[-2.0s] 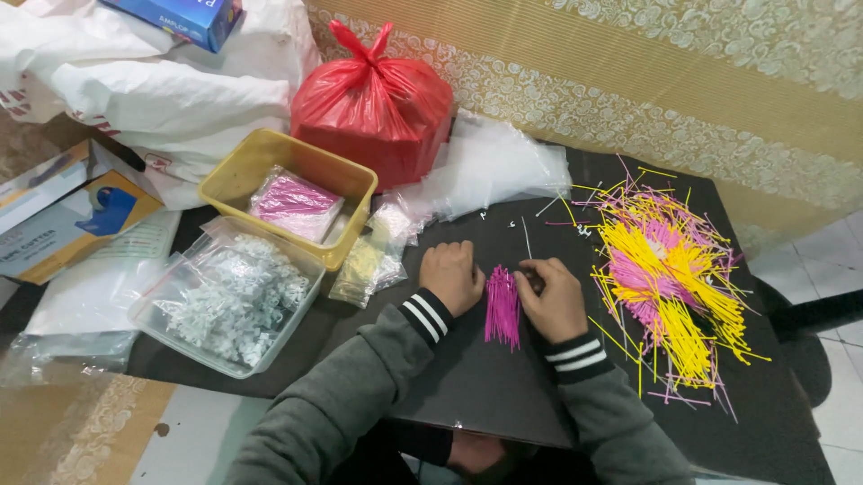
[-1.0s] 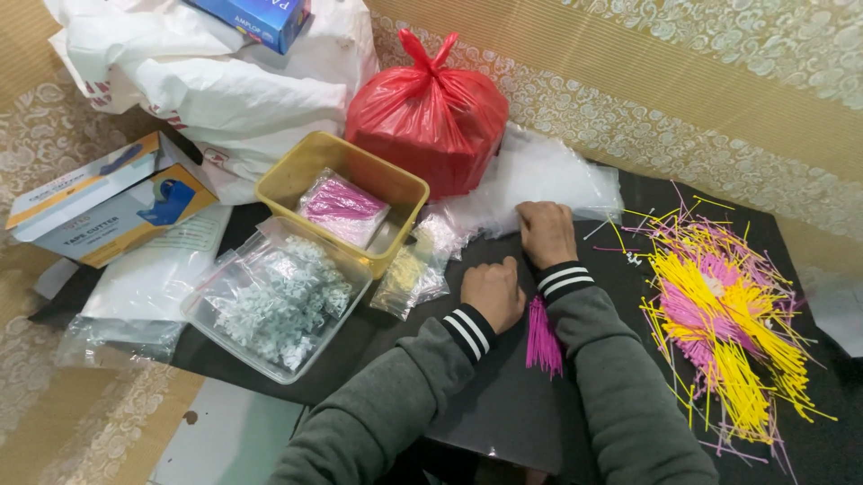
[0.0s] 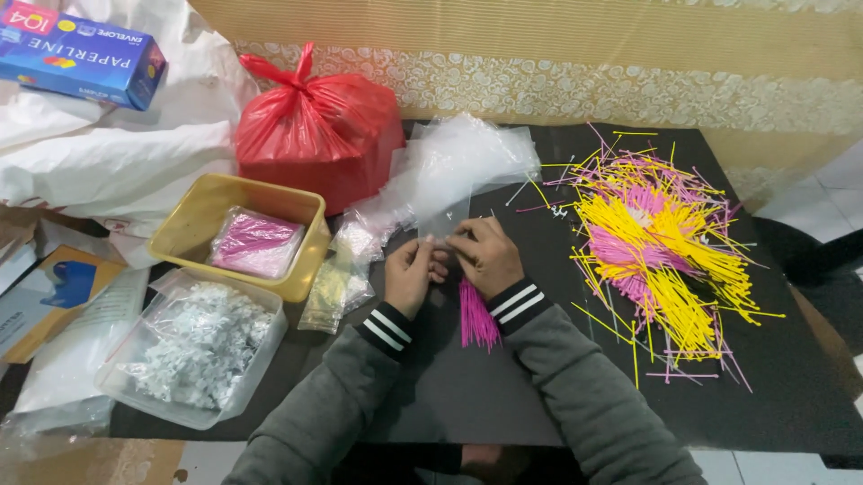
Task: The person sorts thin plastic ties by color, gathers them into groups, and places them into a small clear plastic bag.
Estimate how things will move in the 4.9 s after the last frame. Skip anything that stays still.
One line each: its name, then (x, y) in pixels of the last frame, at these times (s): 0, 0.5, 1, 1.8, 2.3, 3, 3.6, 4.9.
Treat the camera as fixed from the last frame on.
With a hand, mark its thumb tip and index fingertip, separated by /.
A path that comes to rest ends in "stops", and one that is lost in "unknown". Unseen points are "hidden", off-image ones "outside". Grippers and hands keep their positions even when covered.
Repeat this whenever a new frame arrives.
bunch of magenta plastic ties: (476, 313) (476, 313) (476, 313) (476, 313) (476, 313) (476, 313) (472, 286) (483, 280)
small clear plastic bag: (442, 213) (452, 219) (456, 228) (444, 231) (449, 231) (451, 222) (449, 226) (446, 229)
left hand: (428, 238)/(439, 247) (440, 246)/(447, 256) (445, 263)/(448, 236) (457, 272)/(448, 270) (456, 268)/(456, 264) (457, 246)/(452, 244) (456, 247)/(456, 241) (474, 260)/(475, 256)
right hand: (457, 246)/(449, 243) (490, 224)/(476, 216) (475, 242)/(482, 211) (463, 247)/(470, 220) (468, 245)/(474, 221) (477, 238)/(480, 213) (460, 302)/(487, 300) (491, 271)/(491, 267)

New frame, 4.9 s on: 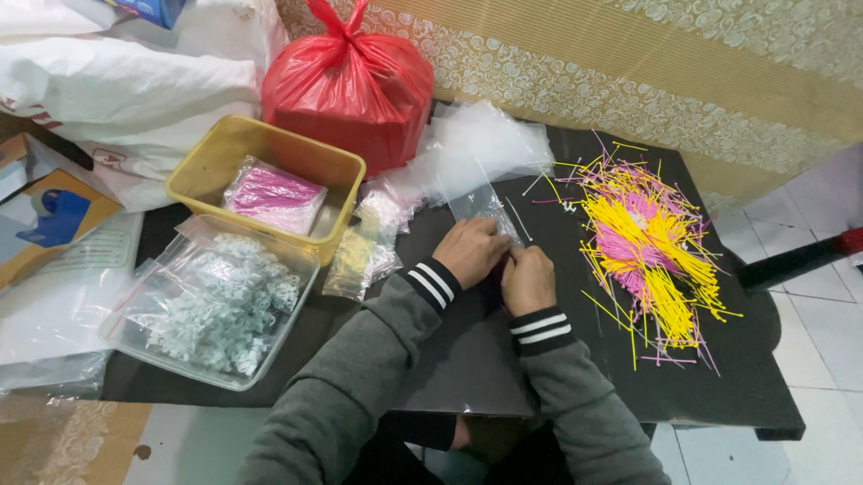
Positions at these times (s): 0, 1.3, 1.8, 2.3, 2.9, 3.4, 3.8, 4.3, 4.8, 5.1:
right hand: (513, 260)/(510, 256) (523, 290)/(526, 291) (500, 270)/(505, 261) (510, 292)/(520, 287) (512, 288)/(512, 286) (527, 258)/(533, 232) (513, 268)/(514, 262) (548, 253)/(547, 245) (512, 250)/(507, 242) (514, 246)/(528, 224)

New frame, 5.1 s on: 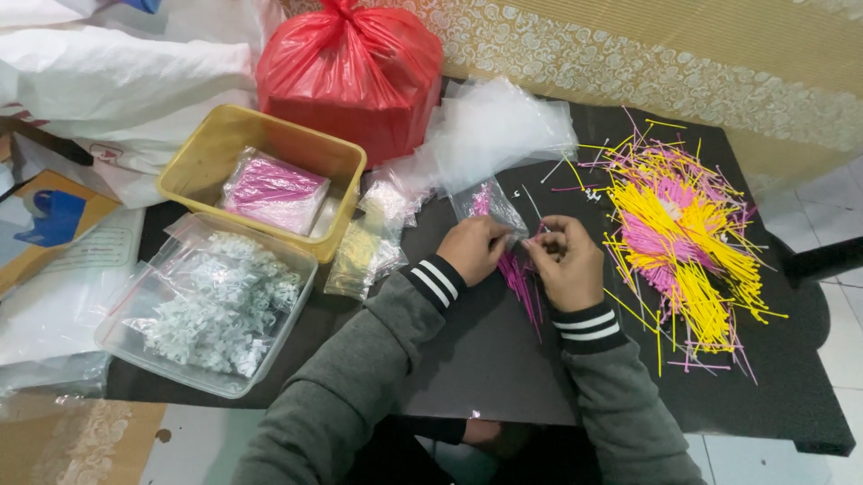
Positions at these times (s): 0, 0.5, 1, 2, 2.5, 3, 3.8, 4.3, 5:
bunch of magenta plastic ties: (507, 259) (507, 257) (490, 243) (490, 224) (495, 235) (499, 243) (505, 243) stops
small clear plastic bag: (487, 210) (488, 207) (484, 209) (486, 212) (491, 214) (491, 216) (497, 219) stops
left hand: (509, 236)/(513, 233) (504, 236)/(511, 228) (500, 238)/(500, 239) (507, 237)/(500, 244) (500, 259)/(505, 254) (495, 254)/(502, 250) (503, 262)/(514, 254) (506, 263)/(519, 252) (514, 265)/(523, 255)
right hand: (528, 243)/(544, 220) (516, 243)/(510, 236) (530, 298)/(548, 286) (514, 251)/(515, 251) (518, 276)/(518, 263) (534, 302)/(537, 297) (526, 302)/(531, 298) (529, 287)/(540, 272) (518, 290)/(527, 291)

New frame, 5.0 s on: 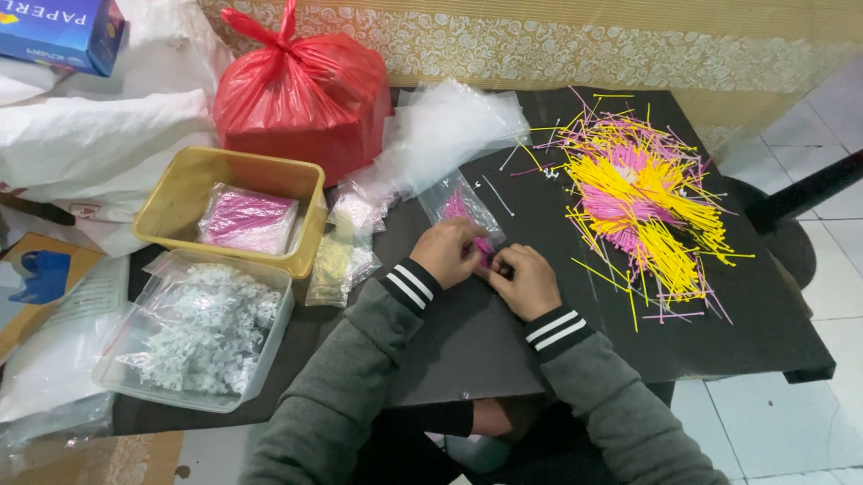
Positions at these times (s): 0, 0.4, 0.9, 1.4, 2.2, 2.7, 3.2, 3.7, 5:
bunch of magenta plastic ties: (467, 225) (463, 224) (469, 234) (460, 202) (454, 237) (457, 237) (464, 233) (466, 231) (473, 311)
small clear plastic bag: (458, 213) (460, 212) (460, 215) (472, 176) (467, 277) (468, 277) (474, 274) (475, 273) (483, 354)
left hand: (476, 250)/(485, 238) (477, 257)/(485, 244) (463, 244)/(465, 233) (466, 153)/(473, 150) (473, 269)/(455, 216) (475, 263)/(447, 228) (473, 247)/(462, 202) (481, 251)/(469, 204) (468, 392)/(479, 364)
right hand: (487, 273)/(496, 272) (491, 256)/(513, 227) (499, 229)/(497, 224) (523, 147)/(520, 149) (480, 253)/(475, 224) (483, 253)/(496, 229) (483, 250)/(494, 230) (494, 240)/(497, 229) (543, 396)/(511, 345)

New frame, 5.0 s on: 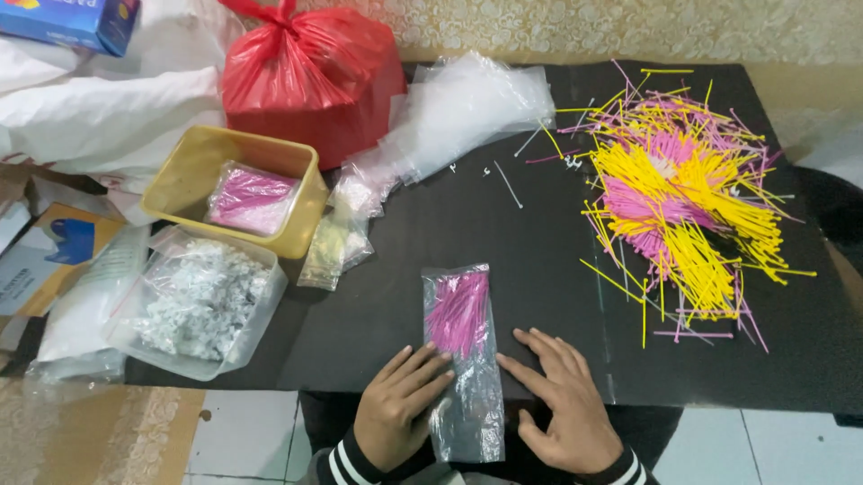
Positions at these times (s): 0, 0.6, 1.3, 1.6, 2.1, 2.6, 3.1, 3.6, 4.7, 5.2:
bunch of magenta plastic ties: (458, 313) (465, 326) (474, 354) (419, 342) (231, 197) (248, 190) stops
small clear plastic bag: (462, 358) (464, 332) (480, 356) (424, 341) (231, 203) (252, 193) stops
small bunch of yellow plastic ties: hidden hidden hidden hidden hidden hidden hidden hidden (600, 274) (552, 249)
left hand: (442, 396)/(454, 369) (437, 358)/(409, 317) (420, 377)/(384, 318) (386, 373)/(389, 340) (186, 184)/(102, 156) (493, 343)/(492, 297) (597, 328)/(613, 282) (580, 308)/(593, 293) (592, 283)/(591, 277) (551, 237)/(558, 249)
right hand: (522, 410)/(494, 354) (486, 364)/(502, 359) (499, 378)/(494, 365) (443, 358)/(437, 361) (289, 201)/(303, 211) (526, 321)/(530, 308) (607, 321)/(603, 308) (651, 322)/(680, 314) (606, 296)/(603, 292) (595, 226)/(610, 230)

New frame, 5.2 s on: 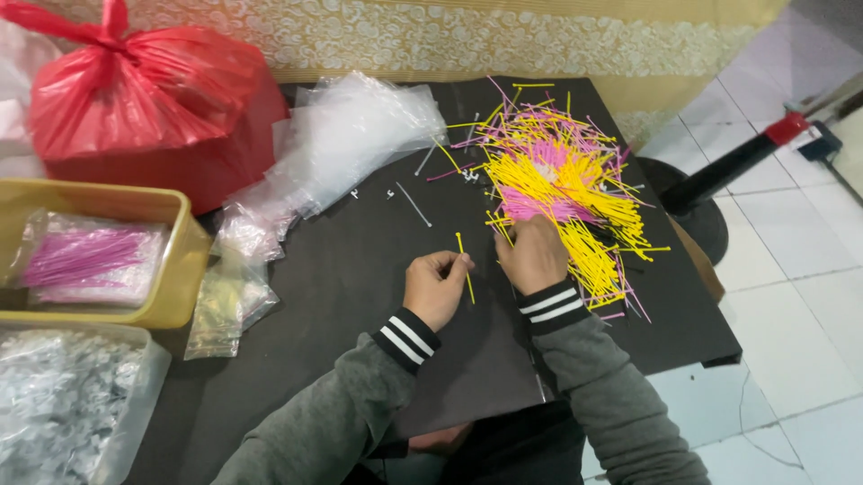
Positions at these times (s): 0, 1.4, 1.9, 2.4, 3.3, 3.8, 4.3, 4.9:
small bunch of yellow plastic ties: (465, 267) (459, 262) (459, 255) (450, 264) (414, 248) (411, 262) (422, 267) (422, 264)
left hand: (462, 256)/(471, 266) (458, 256)/(460, 261) (457, 246)/(462, 245) (455, 250)/(467, 249) (413, 256)/(413, 258) (404, 273)/(392, 268) (427, 272)/(413, 260) (430, 274)/(422, 260)
right hand: (500, 237)/(512, 239) (483, 257)/(478, 248) (475, 235)/(478, 211) (496, 251)/(492, 240) (464, 286)/(454, 280) (464, 299)/(469, 281) (492, 267)/(493, 255) (521, 272)/(527, 260)

